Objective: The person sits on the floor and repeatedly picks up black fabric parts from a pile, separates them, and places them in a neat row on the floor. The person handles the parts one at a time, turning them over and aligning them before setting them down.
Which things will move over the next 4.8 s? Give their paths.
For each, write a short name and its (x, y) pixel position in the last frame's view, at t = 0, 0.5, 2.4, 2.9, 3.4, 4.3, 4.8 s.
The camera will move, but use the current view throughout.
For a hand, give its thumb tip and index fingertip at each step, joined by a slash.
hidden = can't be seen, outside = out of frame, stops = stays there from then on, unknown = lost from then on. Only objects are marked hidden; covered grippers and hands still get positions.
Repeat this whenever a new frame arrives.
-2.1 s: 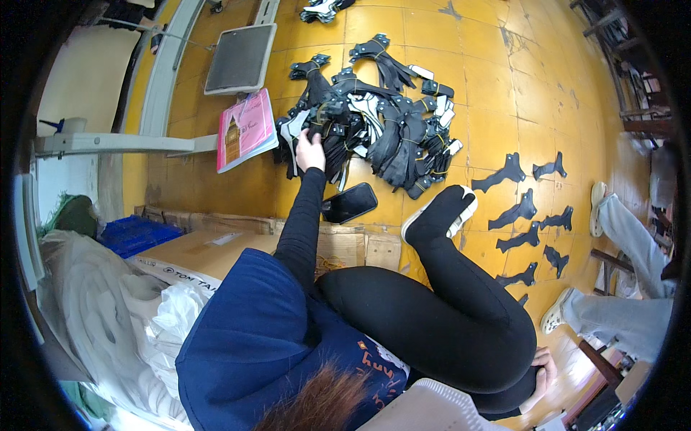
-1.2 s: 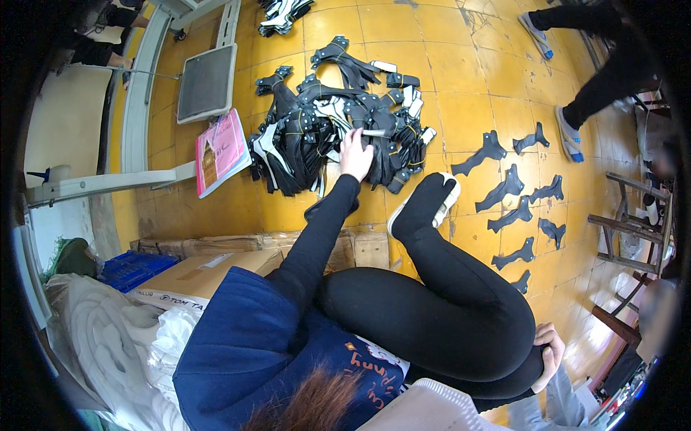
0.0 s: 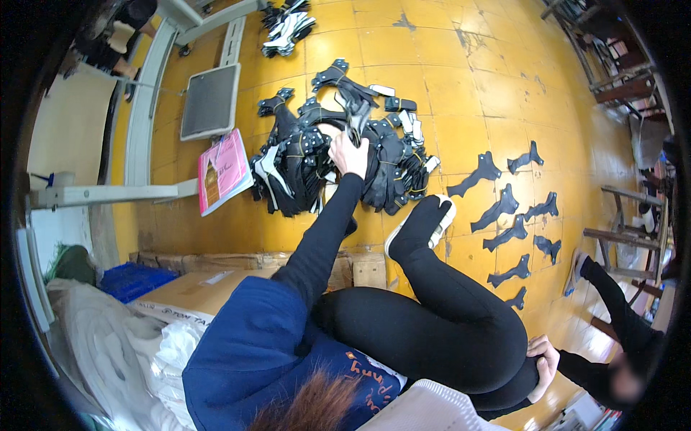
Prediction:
banded bundle of black fabric parts with white backing: (354, 116) (388, 139) hidden (381, 175) stops
bundle of black fabric parts with small labels: (281, 112) (281, 112) (281, 112) (281, 112) (282, 109) (313, 80) (362, 96)
left hand: (363, 140)/(347, 128) (372, 142)/(384, 117) unknown

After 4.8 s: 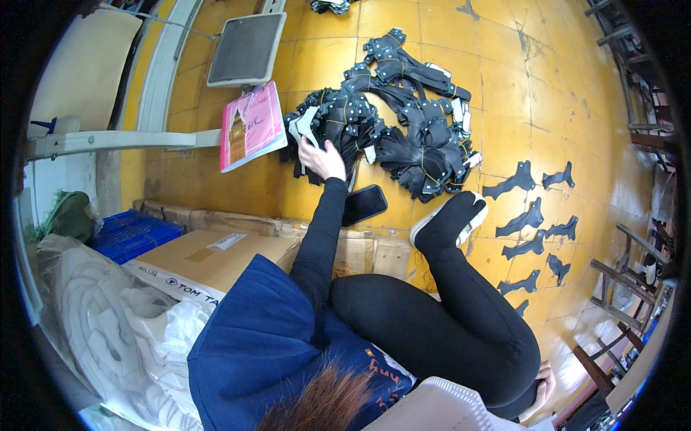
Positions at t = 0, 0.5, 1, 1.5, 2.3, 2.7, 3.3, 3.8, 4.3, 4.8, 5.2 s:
grey-topped bundle of black fabric parts: (304, 130) (307, 127) (388, 132) (300, 184) (294, 187) (294, 187) (294, 187) hidden hidden hidden hidden
banded bundle of black fabric parts: hidden hidden (314, 141) (314, 141) (309, 145) (317, 152) (329, 175) hidden hidden hidden hidden
banded bundle of black fabric parts: hidden hidden hidden hidden (316, 110) (316, 110) (313, 131) (288, 174) stops
left hand: (326, 142)/(303, 135) (317, 139)/(293, 138) (389, 148)/(369, 126) (307, 177)/(290, 195) (326, 161)/(306, 166) (317, 155)/(293, 148) (308, 140)/(294, 139) (298, 168)/(275, 187) (343, 142)/(321, 128) (320, 135)/(297, 134) (320, 133)/(294, 131)

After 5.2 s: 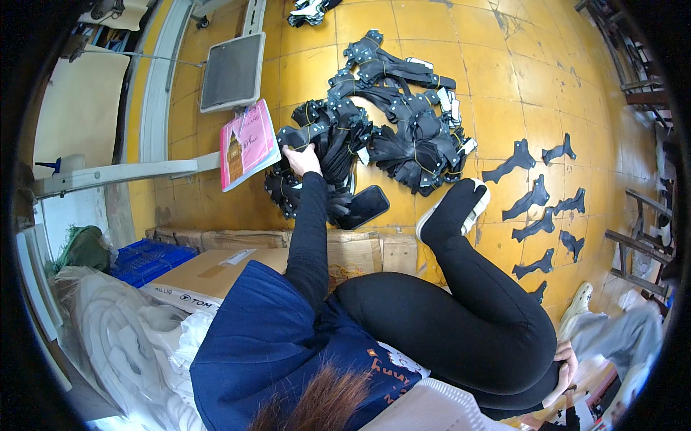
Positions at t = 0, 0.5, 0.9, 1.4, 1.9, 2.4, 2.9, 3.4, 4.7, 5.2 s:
banded bundle of black fabric parts: (301, 137) (284, 114) (282, 122) hidden hidden hidden hidden hidden hidden hidden
banded bundle of black fabric parts: (312, 112) (312, 112) (311, 117) (289, 114) (286, 116) (289, 119) hidden hidden hidden hidden
banded bundle of black fabric parts: hidden (335, 128) (335, 128) (335, 128) (335, 128) (331, 116) (298, 116) (292, 125) stops
banded bundle of black fabric parts: hidden hidden hidden hidden (348, 137) (348, 137) (348, 137) (342, 124) (320, 127) (320, 127)
left hand: (311, 143)/(286, 145) (299, 116)/(284, 118) (319, 126)/(297, 107) (316, 118)/(301, 119) (304, 127)/(275, 125) (337, 132)/(326, 120) (305, 130)/(284, 118) (351, 143)/(333, 137) (389, 153)/(372, 121) (399, 159)/(404, 137)

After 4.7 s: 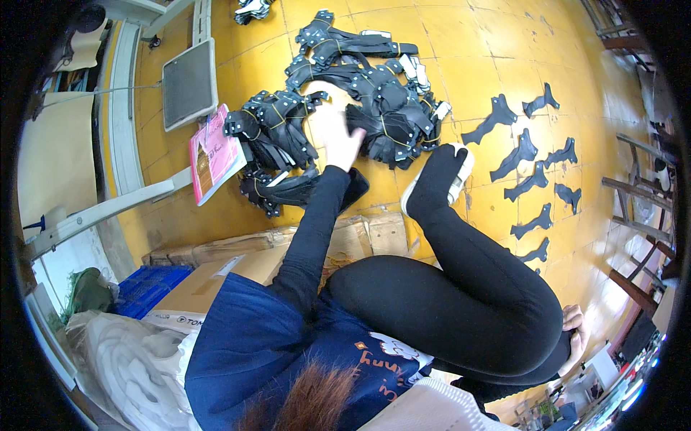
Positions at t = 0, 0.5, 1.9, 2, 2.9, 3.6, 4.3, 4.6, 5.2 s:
banded bundle of black fabric parts with white backing: (382, 129) (384, 127) (333, 111) (317, 117) (310, 128) (310, 128) hidden hidden hidden
banded bundle of black fabric parts: (380, 92) (380, 92) (380, 92) (380, 92) (383, 88) (371, 115) stops
left hand: (360, 132)/(336, 103) (372, 136)/(372, 112) (355, 125)/(321, 115) (338, 131)/(302, 124) (375, 116)/(357, 112) (368, 147)/(349, 132) (338, 75)/(328, 72) (301, 64)/(299, 72) (305, 69)/(297, 68)
right hand: (576, 338)/(562, 330) (549, 293)/(549, 287) (498, 301)/(491, 289) stops

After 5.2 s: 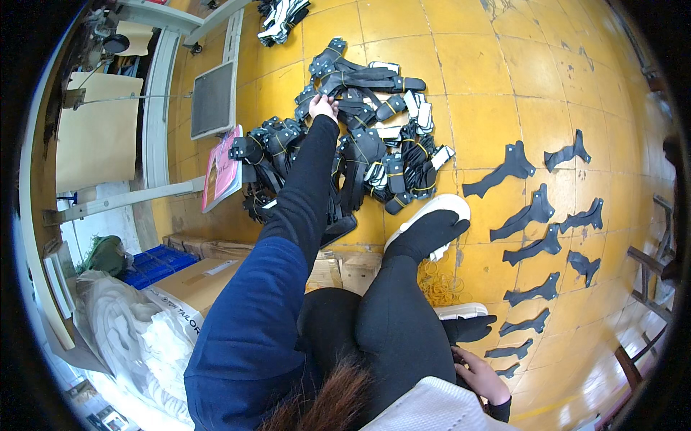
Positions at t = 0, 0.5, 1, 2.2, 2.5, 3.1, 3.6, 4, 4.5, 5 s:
bundle of black fabric parts with small labels: (358, 80) (358, 80) (356, 81) (380, 131) (389, 150) (380, 153) (380, 154) (382, 155) (382, 147) (386, 153)
left hand: (324, 96)/(317, 93) (327, 96)/(321, 92) (335, 91)/(327, 87) (359, 114)/(357, 103) (382, 167)/(370, 126) (384, 170)/(373, 149) (383, 170)/(374, 153) (382, 170)/(375, 154) (383, 168)/(375, 153) (386, 171)/(373, 141)

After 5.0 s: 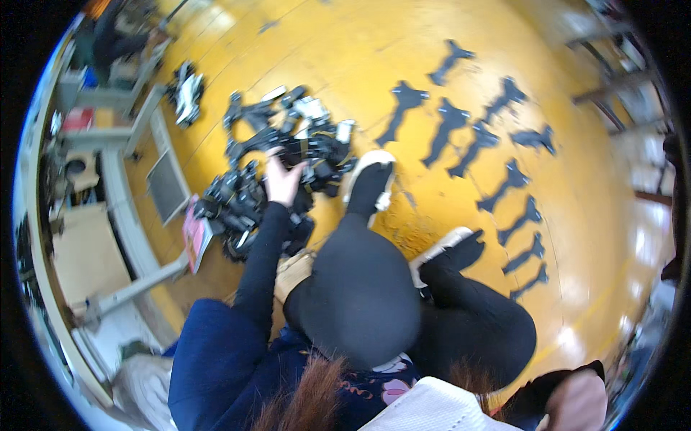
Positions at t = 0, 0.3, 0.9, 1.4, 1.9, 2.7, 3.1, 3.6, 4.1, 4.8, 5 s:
bundle of black fabric parts with small labels: (296, 149) (322, 94) (641, 255) (619, 280) (609, 395) (623, 244) (624, 249) (619, 265) (613, 288) (608, 345) (609, 346)
left hand: (306, 162)/(284, 147) (328, 122)/(320, 101) (623, 288)/(635, 263) (602, 298)/(636, 276) (581, 381)/(615, 395) (647, 298)/(648, 240) (666, 240)/(655, 240) (637, 286)/(639, 275) (600, 343)/(621, 305) (572, 393)/(611, 356) (575, 393)/(613, 356)
right hand: (571, 347)/(586, 312) outside unknown

